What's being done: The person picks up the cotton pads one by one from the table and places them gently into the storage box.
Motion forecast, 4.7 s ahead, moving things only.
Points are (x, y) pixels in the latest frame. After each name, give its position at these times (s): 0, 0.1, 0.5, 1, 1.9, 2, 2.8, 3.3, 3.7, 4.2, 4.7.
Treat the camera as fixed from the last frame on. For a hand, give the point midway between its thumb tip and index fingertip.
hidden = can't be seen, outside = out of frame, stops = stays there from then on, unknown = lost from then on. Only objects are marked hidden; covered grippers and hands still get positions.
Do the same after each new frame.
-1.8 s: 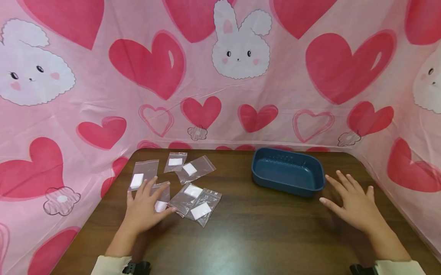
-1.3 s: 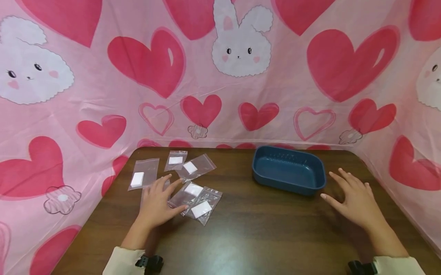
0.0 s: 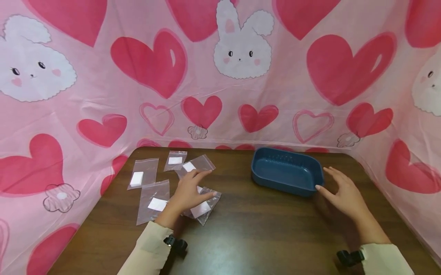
blue plastic storage box: (287, 172) (287, 172) (287, 172) (287, 172) (287, 172) (287, 172) (287, 171) (286, 171) (282, 172) (279, 175) (274, 177)
left hand: (213, 184) (215, 182) (222, 179) (232, 177) (250, 169) (251, 169) (258, 166) (257, 168) (253, 169) (247, 173) (242, 176)
right hand: (323, 179) (323, 178) (326, 175) (326, 172) (325, 173) (325, 173) (324, 174) (320, 174) (317, 173) (313, 175) (309, 177)

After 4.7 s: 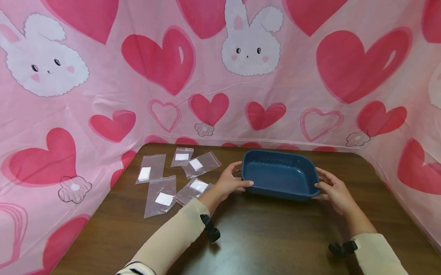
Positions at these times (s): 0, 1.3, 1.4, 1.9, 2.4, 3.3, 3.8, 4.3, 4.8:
blue plastic storage box: (280, 175) (274, 184) (273, 185) (273, 187) stops
left hand: (248, 174) (241, 185) (241, 187) (240, 190) (239, 190) (237, 191) (236, 192) (233, 192) (223, 193)
right hand: (316, 176) (311, 184) (311, 184) (309, 188) (309, 185) (308, 187) (309, 189) stops

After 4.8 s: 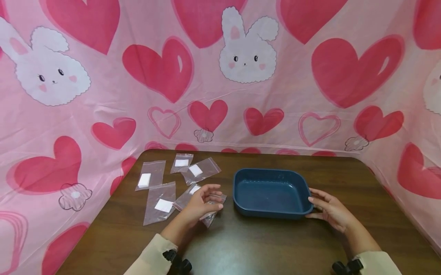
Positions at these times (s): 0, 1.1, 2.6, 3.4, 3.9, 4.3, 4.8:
cotton pad in clear zip bag: (189, 194) (189, 194) (196, 196) (197, 195) (198, 193) (200, 191) (204, 190)
left hand: (222, 198) (199, 202) (193, 204) (192, 201) (193, 200) (194, 198) (198, 196)

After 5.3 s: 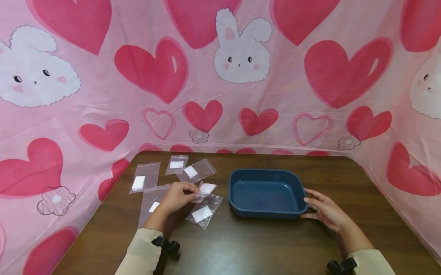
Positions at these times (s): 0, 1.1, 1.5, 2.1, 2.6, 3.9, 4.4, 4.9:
cotton pad in clear zip bag: (205, 189) (219, 185) (224, 183) (229, 181) (234, 179) (254, 178) (262, 179) (269, 179)
left hand: (199, 196) (212, 191) (217, 189) (221, 186) (227, 183) (248, 181) (257, 181) (263, 179)

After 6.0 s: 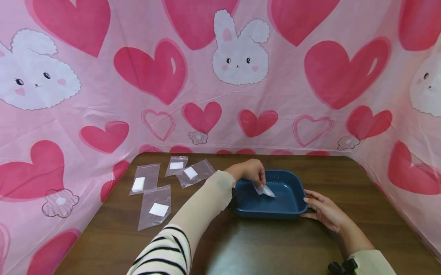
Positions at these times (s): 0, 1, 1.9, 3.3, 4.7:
cotton pad in clear zip bag: (265, 190) (255, 197) stops
left hand: (264, 187) (261, 185) (252, 185) (229, 185) (209, 204)

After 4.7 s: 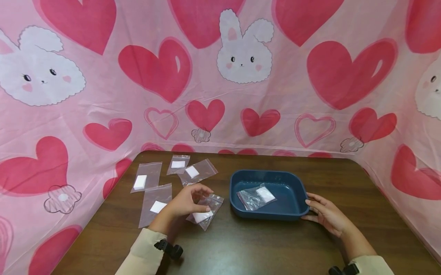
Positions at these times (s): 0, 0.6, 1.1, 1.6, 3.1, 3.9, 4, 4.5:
cotton pad in clear zip bag: (205, 212) (205, 212) (207, 210) (207, 211) (210, 203) (217, 195) (219, 194) (224, 191)
left hand: (210, 203) (205, 209) (206, 216) (205, 218) (207, 208) (213, 199) (214, 198) (220, 194)

